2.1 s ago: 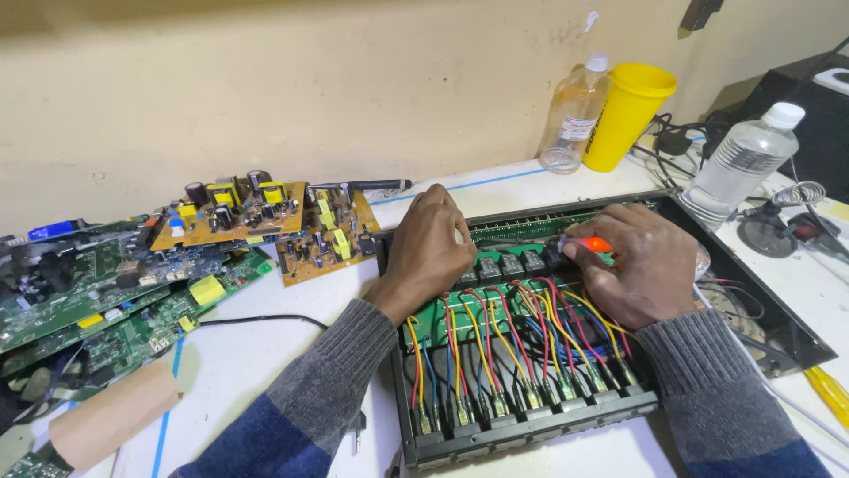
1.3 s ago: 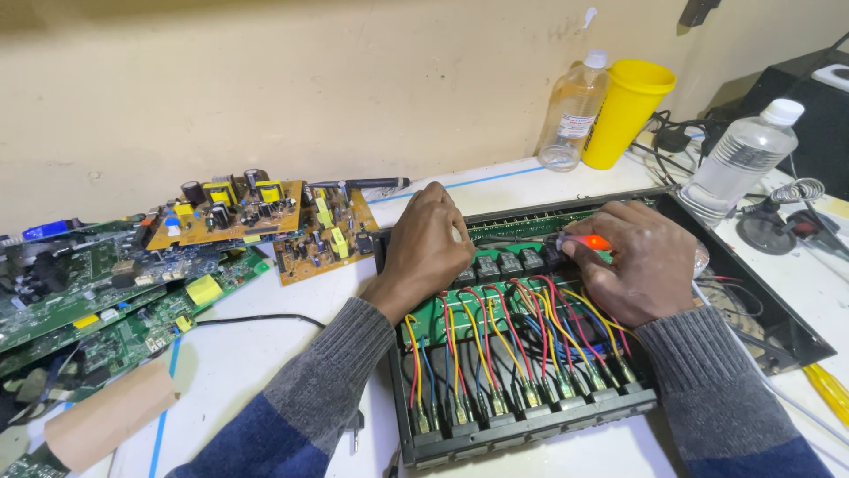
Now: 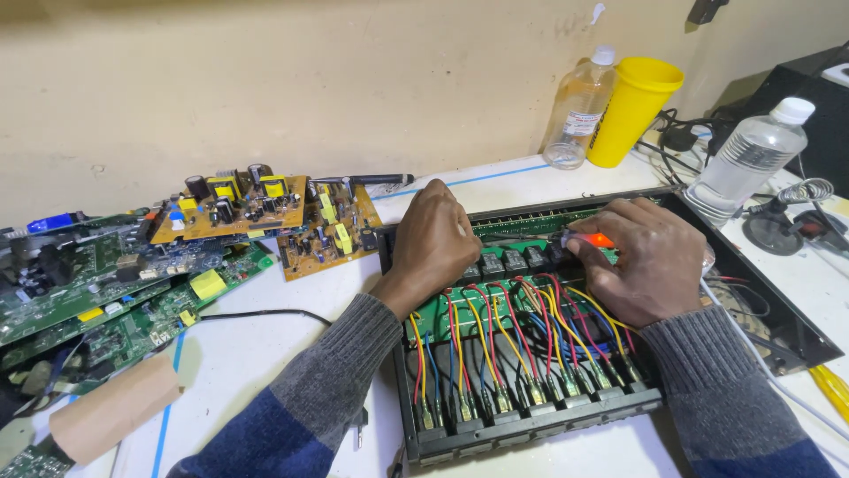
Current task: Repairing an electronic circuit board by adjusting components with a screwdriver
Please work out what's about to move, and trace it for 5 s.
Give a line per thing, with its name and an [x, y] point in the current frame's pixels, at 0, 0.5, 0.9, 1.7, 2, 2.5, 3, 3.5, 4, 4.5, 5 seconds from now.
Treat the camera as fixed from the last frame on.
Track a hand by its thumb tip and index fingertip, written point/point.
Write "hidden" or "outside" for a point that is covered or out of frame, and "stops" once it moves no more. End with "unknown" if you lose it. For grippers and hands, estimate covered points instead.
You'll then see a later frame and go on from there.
soldering iron with glowing orange handle: [582, 239] [619, 217] [611, 211] [596, 218] [594, 217] [595, 238] [581, 247] stops
small spool of solder wire: hidden hidden [512, 257] [472, 285] hidden hidden hidden hidden hidden hidden hidden
left hand: [463, 235]/[461, 244] [482, 214]/[471, 219] [545, 222]/[541, 222] [517, 277]/[522, 261] [499, 214]/[501, 211] [468, 227]/[456, 232] [464, 233]/[454, 241] stops
right hand: [573, 239]/[574, 235] [614, 215]/[622, 211] [558, 217]/[567, 225] [553, 232]/[561, 230] [552, 229]/[563, 225] [572, 246]/[593, 248] [561, 257]/[573, 247] [562, 255]/[575, 251] [567, 254]/[582, 251] [565, 254]/[580, 250] [563, 253]/[579, 243]

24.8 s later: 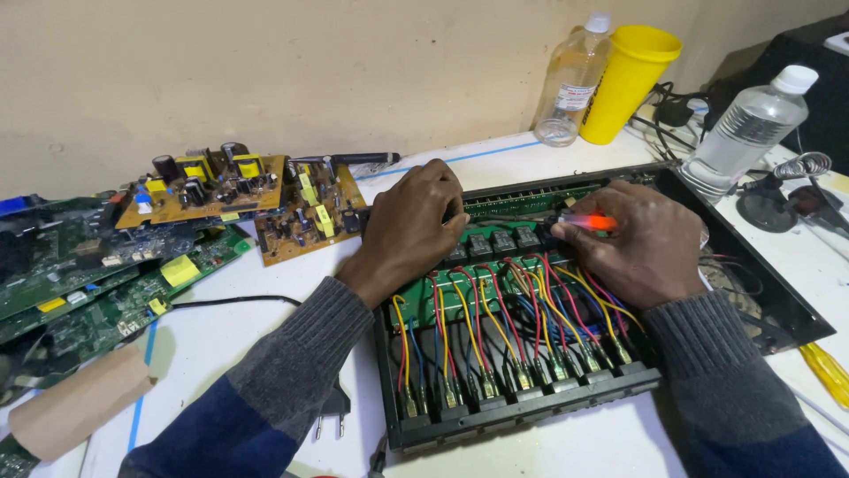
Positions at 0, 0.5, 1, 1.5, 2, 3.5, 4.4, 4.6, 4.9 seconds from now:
soldering iron with glowing orange handle: [577, 220] [577, 221] [578, 220] [580, 224] [579, 222] [587, 220] [625, 208] [608, 209] [635, 193]
left hand: [462, 216]/[452, 223] [464, 214]/[450, 222] [459, 214]/[450, 219] [457, 213]/[448, 220] [454, 216]/[447, 222] [452, 211]/[449, 220] [531, 213]/[537, 211] [540, 215]/[541, 215] [492, 193]/[497, 188]
right hand: [557, 227]/[575, 218] [558, 228]/[577, 216] [558, 228]/[576, 216] [559, 231]/[578, 221] [558, 229]/[579, 218] [567, 222]/[589, 223] [546, 204]/[546, 188] [550, 207]/[550, 205] [592, 190]/[602, 197]

